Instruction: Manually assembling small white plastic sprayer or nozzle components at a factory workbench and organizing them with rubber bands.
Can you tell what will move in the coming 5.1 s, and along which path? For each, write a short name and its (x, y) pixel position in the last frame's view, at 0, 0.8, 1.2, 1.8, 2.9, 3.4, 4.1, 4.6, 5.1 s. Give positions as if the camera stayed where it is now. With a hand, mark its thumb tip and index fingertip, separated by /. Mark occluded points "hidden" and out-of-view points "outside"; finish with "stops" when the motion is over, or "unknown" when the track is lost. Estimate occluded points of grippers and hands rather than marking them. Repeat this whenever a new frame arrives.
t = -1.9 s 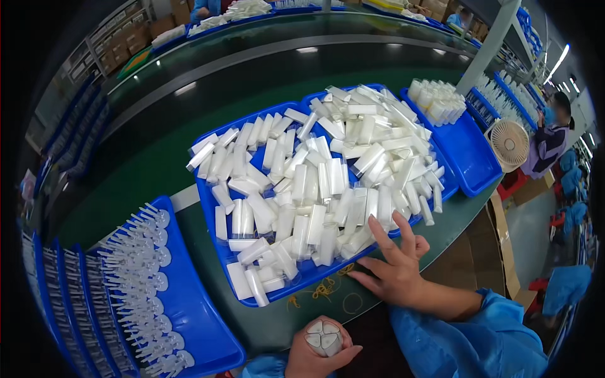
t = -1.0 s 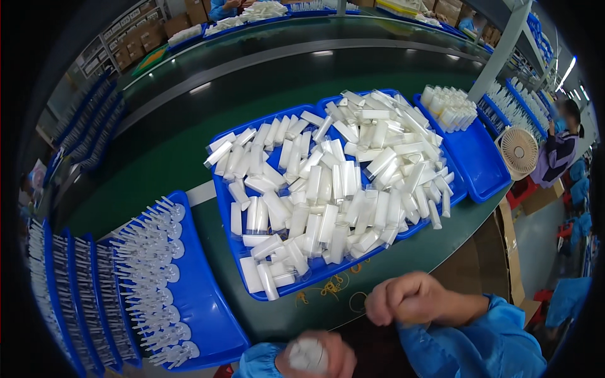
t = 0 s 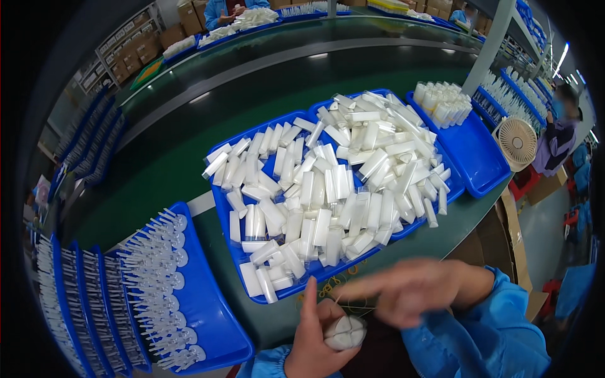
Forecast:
bundle of four white plastic tubes: (345, 334) (337, 319) (420, 213) (467, 107) hidden hidden hidden hidden hidden
yellow rubber band: (352, 306) (328, 329) hidden hidden hidden hidden hidden hidden hidden
white pronged plastic base: hidden hidden hidden hidden (170, 274) (251, 312) (299, 305) (298, 306) (287, 302)
white plastic tube with clear sleeve: hidden hidden hidden hidden hidden hidden (312, 234) (323, 231) (329, 243)
left hand: (362, 332)/(311, 277) (356, 317)/(280, 277) (367, 322)/(322, 274) (229, 317)/(207, 282) (182, 289)/(177, 278) (255, 322)/(240, 311) (298, 308)/(294, 298) (292, 311)/(286, 298) (281, 305)/(273, 292)
right hand: (394, 308)/(338, 296) (353, 339)/(318, 299) (340, 336)/(337, 323) (477, 102)/(483, 97) (401, 105)/(399, 91) (322, 137)/(320, 136) (318, 244)/(295, 239) (318, 230)/(309, 225) (329, 254)/(321, 241)

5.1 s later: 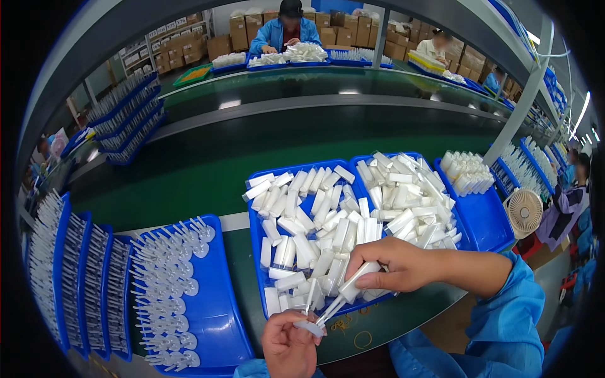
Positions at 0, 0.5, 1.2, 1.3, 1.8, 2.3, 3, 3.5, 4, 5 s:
white pronged plastic base: (311, 326) (320, 349) (319, 333) (325, 332) (327, 330) (330, 343) (305, 344) (310, 335) (319, 334) (327, 352)
white plastic tube with clear sleeve: (359, 281) (340, 328) (334, 311) (342, 310) (344, 309) (351, 328) (319, 310) (324, 307) (335, 305) hidden
white plastic tube with clear sleeve: hidden hidden (321, 230) (328, 247) (341, 268) (350, 290) (305, 311) (316, 304) hidden hidden
white plastic tube with clear sleeve: hidden hidden hidden hidden hidden hidden hidden (306, 221) (317, 264) (327, 328)
left hand: (305, 328)/(299, 316) (321, 346)/(312, 339) (317, 334)/(313, 325) (323, 334)/(321, 326) (325, 333)/(324, 325) (331, 348)/(332, 343) (309, 344)/(293, 337) (311, 340)/(308, 332) (314, 333)/(308, 329) (324, 352)/(310, 343)
right hand: (358, 289)/(352, 278) (345, 336)/(332, 317) (321, 245)/(310, 224) (320, 247)/(306, 220) (339, 264)/(336, 261) (349, 296)/(348, 288) (302, 213)/(287, 210) (296, 224)/(286, 201) (312, 254)/(305, 254) (314, 315)/(318, 323)

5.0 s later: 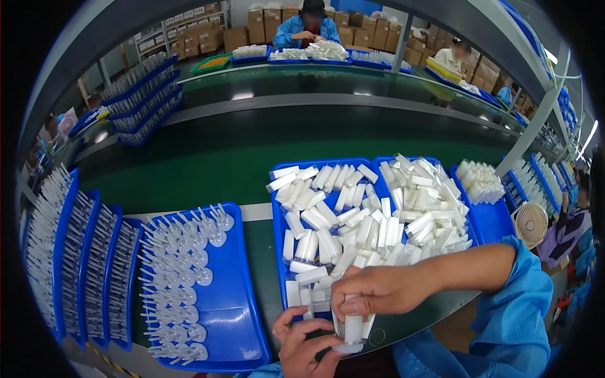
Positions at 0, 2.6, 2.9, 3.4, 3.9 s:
white pronged plastic base: (349, 347) (375, 333) (373, 333) (378, 330) (378, 368)
left hand: (345, 346)/(333, 337) (361, 328)/(347, 285) (356, 318)/(366, 285) (360, 322)/(370, 294) (395, 370)/(404, 344)
right hand: (343, 308)/(343, 317) (374, 308)/(365, 291) (390, 315)/(380, 287) (383, 323)/(379, 276) outside/(365, 360)

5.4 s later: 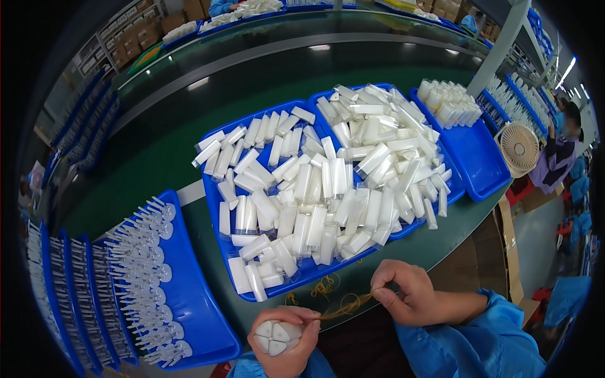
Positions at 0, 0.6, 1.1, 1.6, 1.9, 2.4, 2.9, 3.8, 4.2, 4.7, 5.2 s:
white pronged plastic base: (277, 338) (327, 337) (338, 334) (306, 327) (345, 322) (329, 324) (342, 321) (457, 116) hidden hidden hidden
yellow rubber band: (348, 307) (362, 325) (355, 311) (346, 297) (351, 301) (360, 309) hidden hidden hidden hidden hidden
white pronged plastic base: hidden hidden hidden hidden hidden hidden hidden hidden (171, 330) (259, 309) (284, 310)
white plastic tube with clear sleeve: hidden hidden hidden hidden hidden hidden hidden hidden hidden (259, 167) (283, 233)
left hand: (319, 323)/(301, 317) (357, 362)/(348, 348) (347, 321)/(303, 281) (339, 324)/(299, 271) (354, 316)/(293, 265) (382, 330)/(286, 275) (284, 324)/(246, 281) (177, 340)/(166, 330) (188, 343)/(175, 337) (266, 316)/(246, 302) (280, 314)/(277, 307)
right hand: (372, 294)/(376, 290) (366, 319)/(370, 313) (411, 344)/(353, 328) (400, 273)/(360, 252) (349, 332)/(333, 309) (367, 303)/(348, 295) (380, 302)/(368, 297) (446, 120)/(464, 94) (298, 168)/(294, 149) (267, 175)/(259, 162) (275, 225)/(262, 221)

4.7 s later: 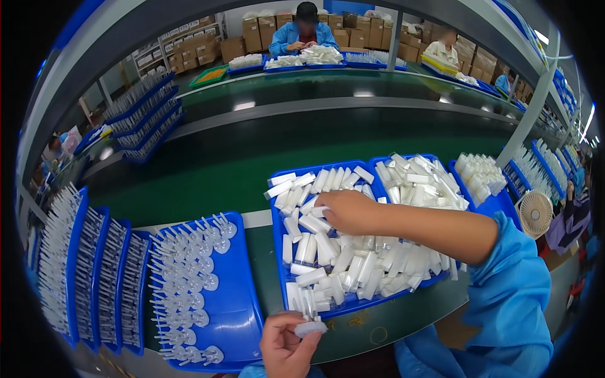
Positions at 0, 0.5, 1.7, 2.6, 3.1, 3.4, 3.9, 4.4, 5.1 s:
white pronged plastic base: (310, 326) (334, 327) (311, 325) (331, 325) (325, 332) (331, 341) (331, 357) (300, 334) (334, 330)
white plastic tube with clear sleeve: (320, 212) (349, 265) (320, 299) (349, 303) (352, 319) (358, 329) (339, 321) (320, 312) (349, 302)
white plastic tube with clear sleeve: hidden hidden (307, 207) (333, 264) (348, 276) (360, 287) (345, 334) (311, 307) (339, 303)
left hand: (313, 333)/(301, 318) (329, 331)/(329, 324) (313, 328)/(300, 315) (326, 328)/(328, 318) (322, 335)/(299, 302) (326, 342)/(330, 338) (329, 356)/(325, 345) (308, 336)/(293, 325) (337, 330)/(335, 325)
right hand: (327, 220)/(321, 207) (346, 258)/(331, 255) (318, 222)/(316, 208) (343, 270)/(337, 260) (355, 288)/(339, 280) (371, 305)/(354, 302) (358, 352)/(331, 350) (312, 211)/(308, 207) (328, 253)/(313, 254)

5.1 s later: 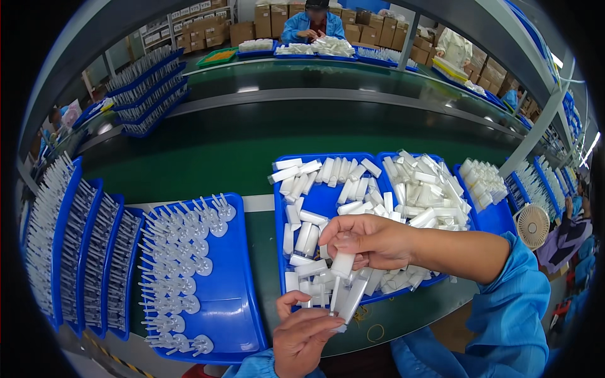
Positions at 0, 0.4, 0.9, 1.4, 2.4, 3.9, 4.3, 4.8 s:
white pronged plastic base: (337, 325) (336, 326) (336, 341) (314, 328) (338, 327) (365, 374) (332, 370) (333, 365)
white plastic tube with clear sleeve: (344, 261) (349, 267) (354, 304) (316, 296) (348, 299) hidden hidden hidden
white plastic tube with clear sleeve: hidden hidden hidden (294, 219) (341, 257) hidden hidden hidden
left hand: (339, 325)/(338, 320) (337, 327)/(340, 325) (341, 340)/(326, 324) (313, 328)/(303, 321) (333, 326)/(331, 325) outside/(397, 349) outside/(348, 367) (357, 369)/(349, 360)
right hand: (337, 244)/(321, 244) (343, 266)/(346, 259) (350, 301)/(351, 295) (302, 224)/(286, 217) (335, 252)/(313, 238) outside (377, 331)/(379, 322) (362, 318)/(363, 309)

